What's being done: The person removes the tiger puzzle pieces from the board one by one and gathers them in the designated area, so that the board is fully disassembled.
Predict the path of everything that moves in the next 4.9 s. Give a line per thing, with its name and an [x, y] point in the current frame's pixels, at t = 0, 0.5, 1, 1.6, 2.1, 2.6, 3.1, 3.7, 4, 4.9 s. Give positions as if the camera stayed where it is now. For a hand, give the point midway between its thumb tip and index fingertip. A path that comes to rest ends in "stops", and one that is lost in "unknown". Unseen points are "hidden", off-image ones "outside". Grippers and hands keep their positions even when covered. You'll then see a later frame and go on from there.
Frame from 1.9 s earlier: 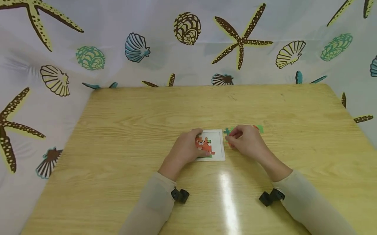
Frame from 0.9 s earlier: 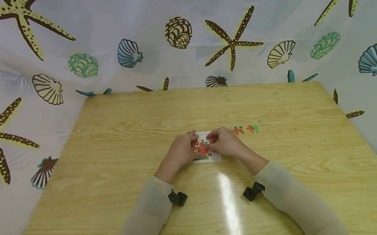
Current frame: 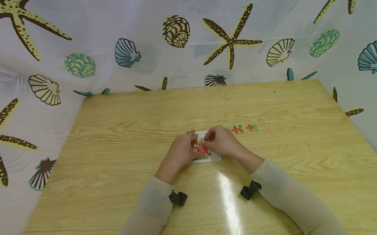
orange tiger-body puzzle piece: [202, 146] [205, 142] [210, 143] [232, 137] [241, 139] stops
right hand: [193, 141] [193, 135] [202, 137] [222, 131] [229, 134] [228, 136] [226, 135] [198, 148] [195, 151] [194, 149]

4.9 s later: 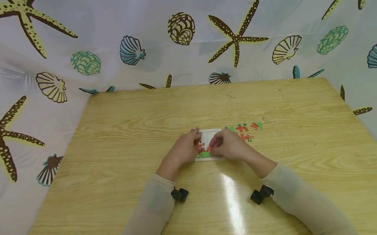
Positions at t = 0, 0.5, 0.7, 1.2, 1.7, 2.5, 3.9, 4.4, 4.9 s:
orange and green edge puzzle piece: [206, 153] [214, 145] [219, 143] [244, 134] [262, 132] [262, 136] stops
right hand: [198, 147] [207, 139] [211, 137] [234, 128] [248, 127] [248, 131] [206, 136] [190, 137] [188, 136]

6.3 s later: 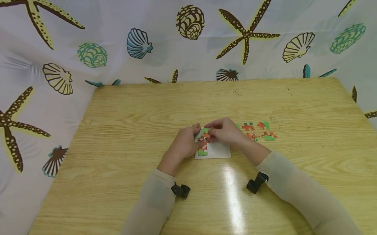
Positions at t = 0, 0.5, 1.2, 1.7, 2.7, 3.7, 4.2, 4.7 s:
green corner puzzle piece with orange tiger face: [206, 133] [214, 134] [216, 139] [224, 141] [239, 150] [239, 150] hidden hidden
right hand: [195, 128] [201, 129] [209, 135] [217, 136] [227, 144] [220, 140] [207, 140] [201, 137]

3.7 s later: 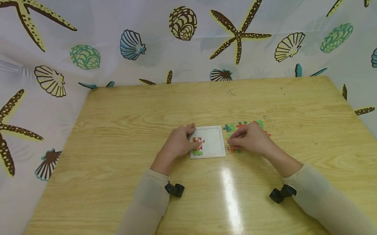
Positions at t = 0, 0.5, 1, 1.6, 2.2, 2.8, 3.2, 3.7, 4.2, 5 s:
orange and white tiger-face puzzle piece: [198, 140] [198, 140] [198, 140] [198, 140] [198, 140] [204, 141] [208, 142] [214, 144] [221, 145] [231, 144]
right hand: [215, 140] [202, 140] [196, 138] [191, 136] [190, 136] [196, 137] [199, 138] [205, 139] [212, 141] [220, 140]

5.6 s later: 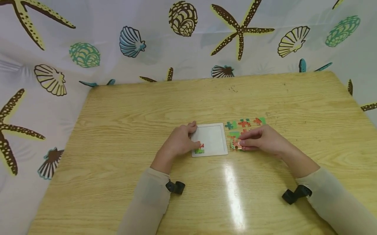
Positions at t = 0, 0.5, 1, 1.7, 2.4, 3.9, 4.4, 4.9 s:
orange and white tiger-face puzzle piece: [237, 143] [244, 144] [249, 145] [251, 145] [251, 144] hidden [253, 144] [253, 144]
right hand: [225, 139] [232, 139] [237, 140] [237, 140] [235, 138] [200, 143] [192, 143] [191, 143]

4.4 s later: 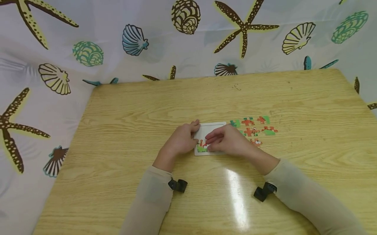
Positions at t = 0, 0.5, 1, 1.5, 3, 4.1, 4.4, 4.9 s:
green corner puzzle piece with orange tiger paw: [202, 148] [202, 146] [201, 147] [202, 146] [218, 144] [242, 142] [245, 141] [256, 142]
right hand: [195, 142] [194, 142] [193, 143] [192, 140] [210, 137] [230, 138] [234, 137] [243, 137]

